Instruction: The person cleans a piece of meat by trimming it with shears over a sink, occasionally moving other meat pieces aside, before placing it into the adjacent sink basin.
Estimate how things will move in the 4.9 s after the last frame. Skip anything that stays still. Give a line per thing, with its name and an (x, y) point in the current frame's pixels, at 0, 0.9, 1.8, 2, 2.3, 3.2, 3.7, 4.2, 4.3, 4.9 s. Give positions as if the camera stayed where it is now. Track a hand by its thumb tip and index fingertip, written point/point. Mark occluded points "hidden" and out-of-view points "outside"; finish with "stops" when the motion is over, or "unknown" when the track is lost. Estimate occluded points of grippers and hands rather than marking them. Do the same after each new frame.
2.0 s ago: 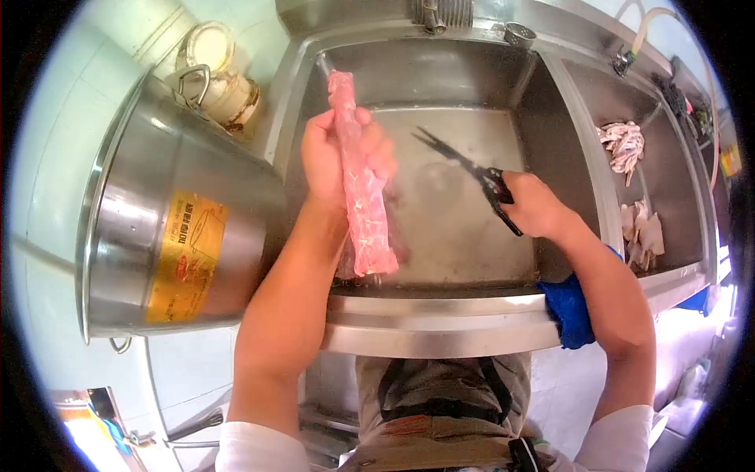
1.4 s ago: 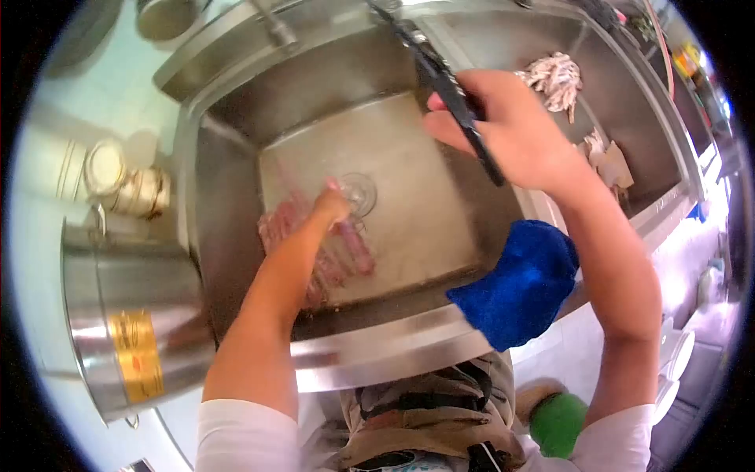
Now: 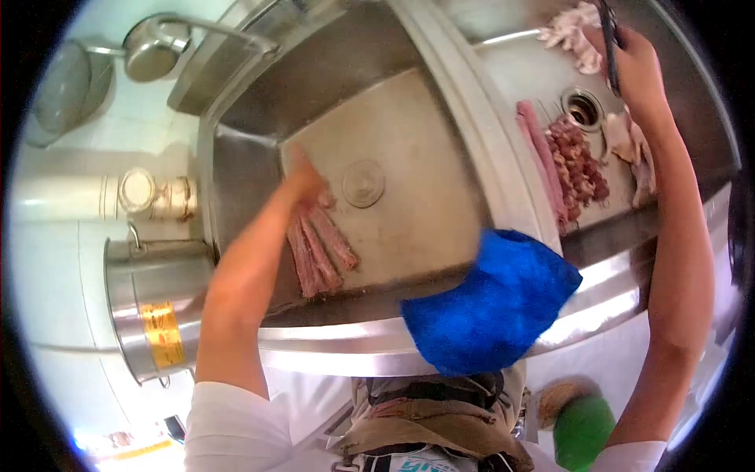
black kitchen shears: (610, 41) (292, 83) (301, 226) (302, 224) (313, 207) (293, 214) (298, 197) (297, 205) (297, 202) (297, 223)
long pink trimmed meat piece: (304, 172) (271, 185) stops
long pink meat piece with metal ring: (327, 231) (240, 184) (223, 198) (219, 201) (215, 208) (217, 204) (206, 210) (230, 213) (221, 211) (211, 211)
left hand: (324, 185)/(318, 179) (225, 202)/(244, 204) (212, 211)/(223, 209) (208, 214)/(217, 208) (206, 223)/(213, 210) (210, 221)/(214, 209) (195, 224)/(205, 216) (211, 216)/(225, 195) (204, 216)/(217, 196) (194, 220)/(205, 199)
right hand: (587, 31)/(599, 45) (306, 136)/(333, 131) (330, 241)/(319, 219) (326, 233)/(321, 216) (334, 222)/(338, 214) (319, 230)/(319, 212) (312, 221)/(324, 218) (322, 224)/(317, 209) (324, 224)/(319, 207) (326, 233)/(325, 217)

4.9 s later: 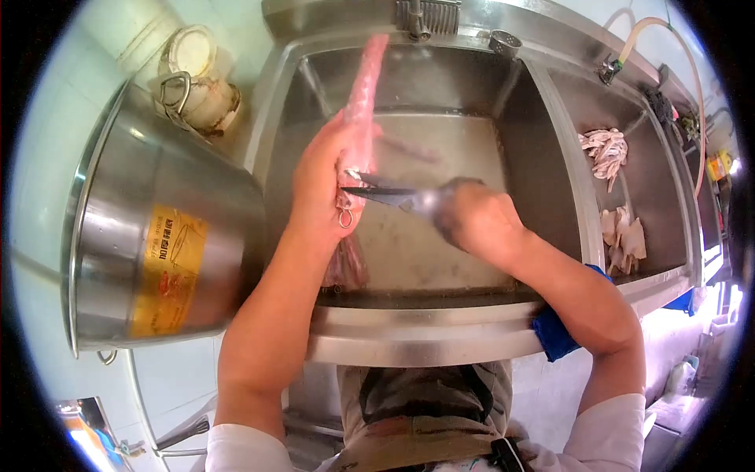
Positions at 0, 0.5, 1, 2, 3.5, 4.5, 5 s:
black kitchen shears: (419, 199) (422, 196) (437, 176) (419, 196) (428, 185) (425, 201) (424, 215)
long pink meat piece with metal ring: (360, 132) (358, 132) (355, 134) (362, 137) (369, 136) (345, 162) (337, 154)
left hand: (349, 127)/(362, 114) (345, 131)/(359, 112) (340, 138)/(354, 113) (346, 139)/(359, 115) (350, 145)/(365, 115) (334, 123)/(357, 127) (325, 114)/(346, 116)
right hand: (453, 220)/(462, 206) (444, 218)/(455, 198) (450, 208)/(459, 199) (448, 222)/(456, 205) (449, 199)/(458, 201) (457, 218)/(466, 212) (448, 227)/(457, 215)

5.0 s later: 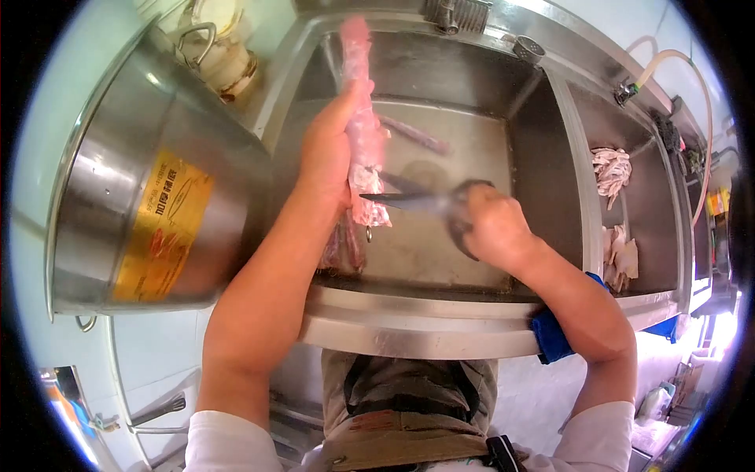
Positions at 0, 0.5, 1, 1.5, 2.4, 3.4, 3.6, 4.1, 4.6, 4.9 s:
long pink meat piece with metal ring: (362, 127) (357, 129) (362, 139) (350, 138) (344, 134) (363, 141) (359, 135) (364, 135) (377, 138) (376, 146)
left hand: (358, 83)/(375, 91) (352, 85)/(367, 91) (363, 95)/(374, 106) (337, 91)/(357, 111) (328, 99)/(352, 108) (351, 102)/(371, 112) (349, 94)/(365, 108) (361, 95)/(373, 109) (362, 89)/(386, 118) (360, 98)/(386, 120)
right hand: (460, 219)/(470, 209) (450, 225)/(460, 217) (456, 219)/(469, 213) (464, 225)/(466, 207) (465, 220)/(472, 208) (462, 223)/(468, 212) (453, 219)/(460, 215) (463, 216)/(465, 204) (463, 207)/(472, 190) (461, 211)/(469, 205)

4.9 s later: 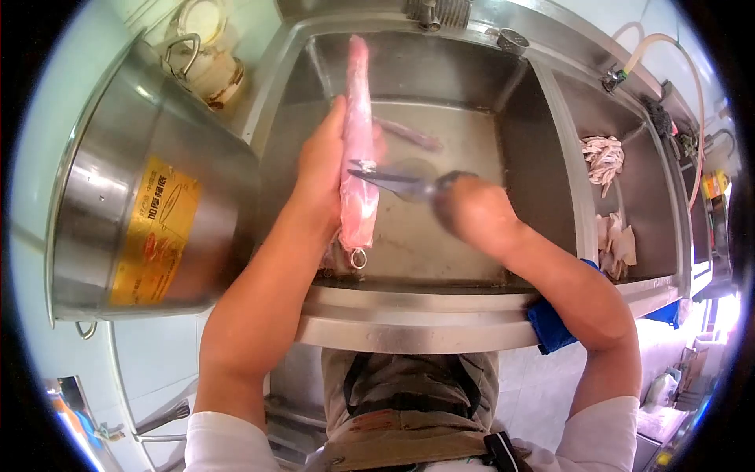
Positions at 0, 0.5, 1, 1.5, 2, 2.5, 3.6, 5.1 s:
black kitchen shears: (425, 189) (427, 182) (431, 171) (447, 154) (440, 156) (440, 158) (466, 227) (458, 145)
long pink meat piece with metal ring: (359, 144) (362, 143) (371, 148) (372, 153) (382, 162) (386, 162) (389, 155) (401, 160)
left hand: (341, 98)/(367, 117) (343, 100)/(370, 122) (353, 103)/(382, 129) (354, 112)/(381, 142) (363, 118)/(385, 142) (373, 117)/(391, 149) (401, 160)/(406, 132) (412, 175)/(421, 160)
right hand: (449, 204)/(457, 198) (450, 198)/(457, 184) (455, 193)/(465, 179) (459, 180)/(471, 173) (469, 188)/(476, 179) (466, 192)/(477, 183) (482, 234)/(485, 233) (478, 178)/(488, 170)

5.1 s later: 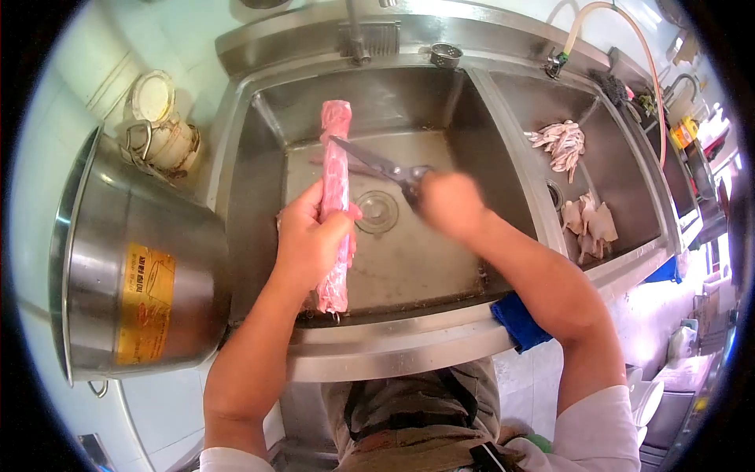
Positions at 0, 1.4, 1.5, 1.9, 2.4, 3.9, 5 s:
black kitchen shears: (399, 175) (378, 197) (379, 198) (382, 194) (388, 181) (380, 221) (377, 221)
long pink meat piece with metal ring: (335, 206) (312, 204) (314, 204) (306, 204) (306, 202) (295, 202) (295, 202)
left hand: (347, 218)/(355, 202) (301, 180)/(321, 185) (303, 179)/(323, 181) (297, 180)/(317, 187) (299, 180)/(315, 183) (284, 168)/(304, 177) (277, 167)/(287, 169)
right hand: (424, 201)/(432, 191) (402, 220)/(406, 201) (402, 221)/(407, 203) (402, 222)/(408, 210) (408, 207)/(417, 199) (409, 238)/(408, 220) (397, 232)/(411, 217)

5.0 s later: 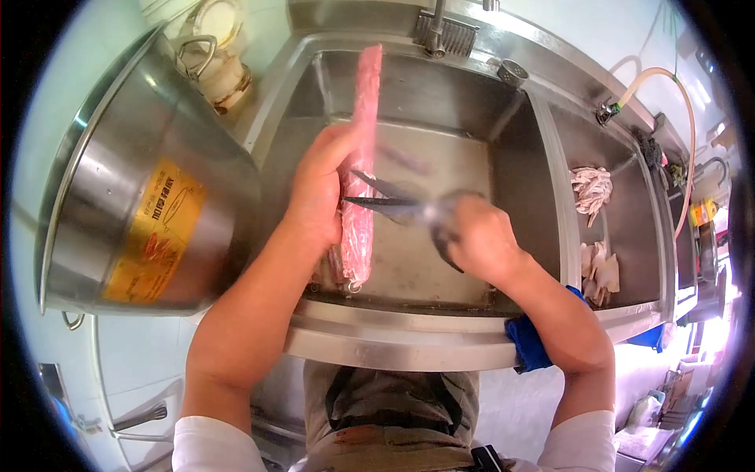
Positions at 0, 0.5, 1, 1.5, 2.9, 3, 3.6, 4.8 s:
black kitchen shears: (427, 211) (434, 202) (418, 223) (414, 228) (408, 216) (408, 214) (427, 200) (422, 193)
long pink meat piece with metal ring: (361, 168) (350, 179) (350, 186) (340, 179) (345, 175) (346, 176) (347, 175) (356, 181)
left hand: (356, 126)/(360, 132) (357, 128)/(364, 144) (338, 111)/(365, 148) (330, 109)/(349, 137) (328, 114)/(356, 132) (328, 115)/(356, 133) (335, 113)/(355, 134) (345, 121)/(367, 143)
right hand: (443, 228)/(461, 217) (448, 229)/(447, 222) (441, 236)/(453, 225) (437, 244)/(447, 227) (431, 242)/(442, 218) (431, 241)/(444, 216) (437, 239)/(444, 228) (434, 226)/(437, 216)

